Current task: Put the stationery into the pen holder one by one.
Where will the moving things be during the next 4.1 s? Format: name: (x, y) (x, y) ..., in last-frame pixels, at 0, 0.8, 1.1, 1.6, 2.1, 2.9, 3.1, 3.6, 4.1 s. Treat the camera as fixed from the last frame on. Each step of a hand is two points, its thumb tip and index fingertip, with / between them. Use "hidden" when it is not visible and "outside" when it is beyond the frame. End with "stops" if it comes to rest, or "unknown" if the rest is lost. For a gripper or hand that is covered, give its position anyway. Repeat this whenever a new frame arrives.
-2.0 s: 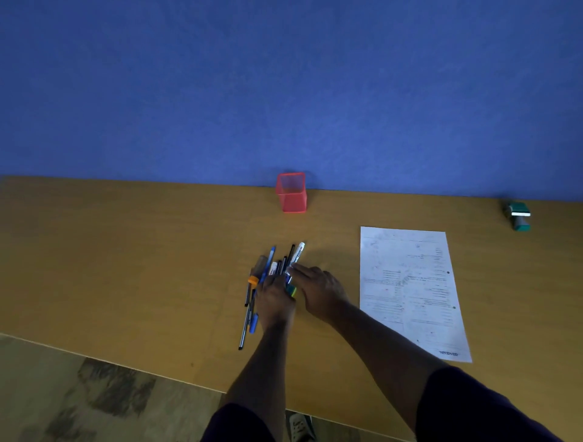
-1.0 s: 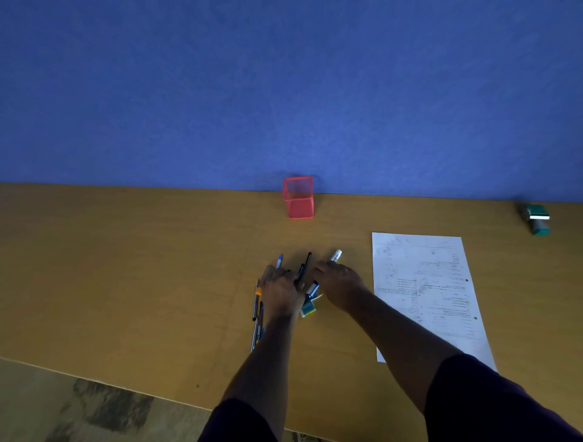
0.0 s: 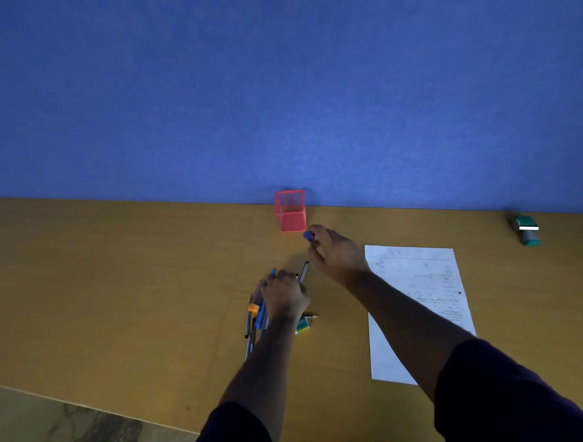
white marker with blue cap: (311, 238) (304, 208) (301, 208) (296, 212) stops
short black pencil: (292, 254) (282, 203) hidden hidden hidden hidden hidden hidden hidden
striped black pencil: (303, 272) (303, 272) (303, 272) (303, 272) (303, 272) (304, 302) (298, 289) (282, 281) (275, 232)
black pencil stub: (310, 317) (310, 317) (310, 317) (310, 317) (310, 317) (310, 317) (310, 317) (298, 317) (297, 243)
left hand: (298, 284)/(292, 286) (272, 203)/(273, 202) (287, 204)/(288, 205) (292, 200)/(296, 199) (285, 257)/(288, 254) (293, 301)/(294, 301) (286, 289)/(290, 289) (276, 282)/(274, 279) (270, 234)/(273, 226)
right hand: (315, 246)/(312, 234) (305, 206)/(304, 202) (312, 205)/(306, 203) (316, 213)/(307, 205) (313, 270)/(298, 262) (320, 293)/(312, 287) (316, 293)/(318, 273) (309, 313)/(306, 304) (302, 244)/(302, 243)

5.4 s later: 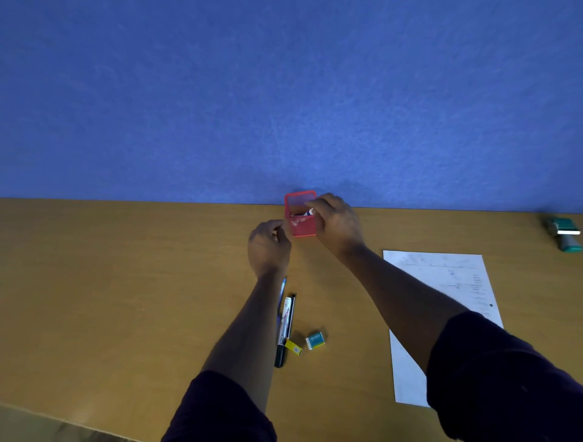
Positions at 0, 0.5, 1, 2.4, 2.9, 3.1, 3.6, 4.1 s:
white marker with black cap: (284, 332) (284, 332) (294, 336) (282, 238) (288, 215) (289, 213) (301, 200) (298, 197)
dark striped pencil: (291, 315) (291, 315) hidden hidden (308, 201) (307, 207) hidden hidden
left hand: (278, 229)/(281, 222) (279, 287)/(274, 292) (298, 313)/(289, 315) (280, 245)/(278, 242) (292, 215)/(289, 212) (296, 212)/(290, 210) (308, 200)/(297, 204) (304, 198)/(295, 202)
right hand: (319, 215)/(311, 206) (302, 321)/(279, 311) (319, 322)/(303, 314) (315, 285)/(302, 273) (313, 191)/(312, 193) (313, 200)/(311, 203) (317, 200)/(313, 204) (315, 196)/(312, 200)

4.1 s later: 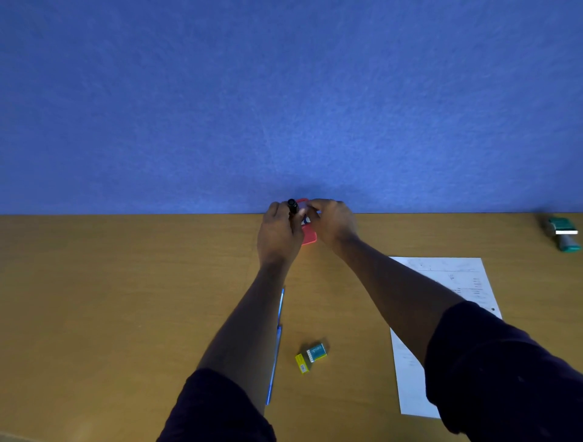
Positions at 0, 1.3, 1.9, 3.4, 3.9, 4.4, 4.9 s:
red mesh pen holder: (306, 225) (298, 221) (297, 227) (294, 224) (294, 227) stops
white marker with black cap: (293, 207) (302, 222) (300, 232) stops
blue ballpoint pen: (281, 308) (281, 308) (281, 308) (279, 284) (270, 214) (300, 205) (300, 220)
left hand: (299, 208)/(291, 212) (301, 227)/(301, 223) (279, 284)/(277, 288) (270, 264)/(278, 261) (246, 205)/(245, 212) (279, 219)/(279, 218) (286, 234)/(287, 227)
right hand: (311, 205)/(307, 209) (314, 214)/(312, 204) (301, 310)/(279, 298) (302, 244)/(289, 234) (303, 228)/(304, 212) (314, 192)/(316, 188) (307, 205)/(301, 201)

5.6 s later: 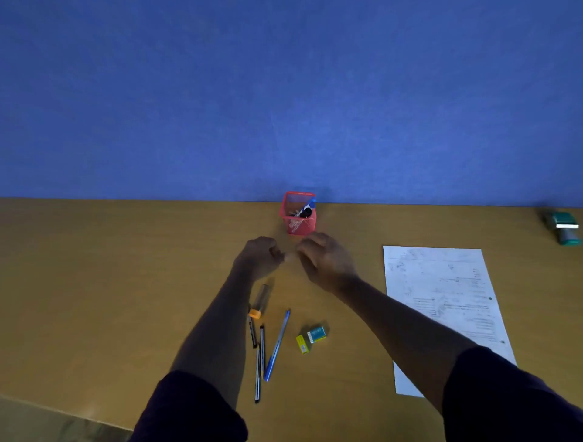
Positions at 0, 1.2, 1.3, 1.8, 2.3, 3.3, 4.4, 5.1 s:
blue ballpoint pen: (278, 345) (296, 257) (303, 255) (319, 194) (314, 199) stops
glue bottle with orange cap: (260, 301) (261, 269) (260, 259) (274, 206) (290, 209) (295, 212) stops
small yellow eraser: (302, 344) (302, 344) (302, 344) (302, 344) (302, 344) (302, 344) (324, 284) (306, 207)
teal and yellow eraser: (316, 334) (316, 334) (316, 334) (316, 334) (316, 334) hidden (330, 294) hidden
short dark pencil: (252, 332) (252, 332) (252, 332) (252, 332) (252, 332) (252, 332) (268, 294) (271, 283)
left hand: (285, 255)/(276, 258) (264, 258)/(263, 251) (265, 242)/(261, 241) (281, 199)/(276, 201) (290, 211)/(287, 199) (258, 327)/(249, 327) (270, 305)/(266, 304) (272, 293)/(265, 286)
right hand: (303, 252)/(300, 250) (317, 262)/(314, 257) (314, 253)/(314, 250) (329, 191)/(326, 189) (317, 193)/(321, 180) (305, 357)/(288, 341) (324, 278)/(318, 283) (307, 188)/(318, 210)

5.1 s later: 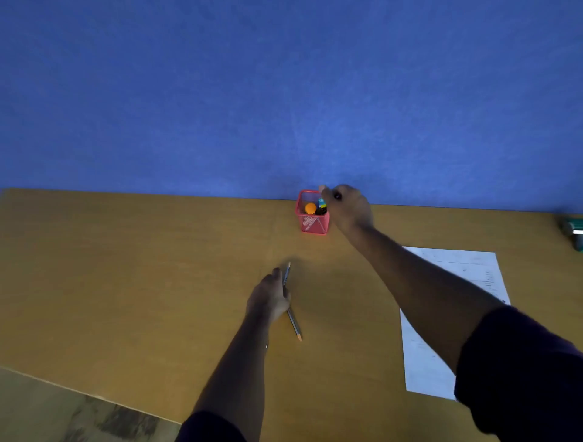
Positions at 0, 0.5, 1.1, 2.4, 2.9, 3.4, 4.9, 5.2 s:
teal and yellow eraser: hidden hidden (333, 167) (315, 200) stops
short dark pencil: (286, 275) (285, 272) (280, 193) hidden hidden hidden hidden hidden
striped black pencil: (294, 323) (294, 323) (294, 323) (294, 323) (308, 338) (308, 275) hidden hidden
striped black and silver pencil: (268, 362) (268, 362) (268, 362) (268, 362) (270, 346) (272, 332) (304, 191) (306, 195)
left hand: (285, 287)/(279, 281) (286, 285)/(280, 286) (285, 206)/(282, 204) (294, 270)/(280, 275) unknown
right hand: (324, 185)/(334, 206) (316, 185)/(320, 183) (325, 162)/(328, 167) (313, 246)/(308, 245) (316, 320)/(298, 320) (309, 276)/(299, 260) (307, 203)/(307, 195) (316, 203)/(316, 184)

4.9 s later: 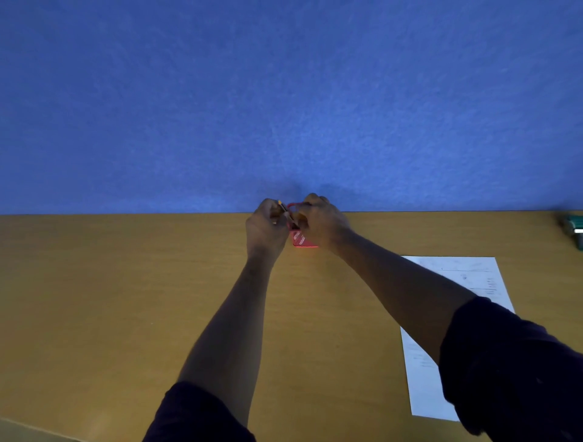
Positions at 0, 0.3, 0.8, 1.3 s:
left hand: (284, 215)/(282, 213) (283, 224)/(286, 223) (295, 220)/(293, 229) (297, 224)/(287, 216)
right hand: (295, 220)/(295, 210) (304, 218)/(303, 197) (318, 225)/(317, 197) (320, 250)/(325, 204)

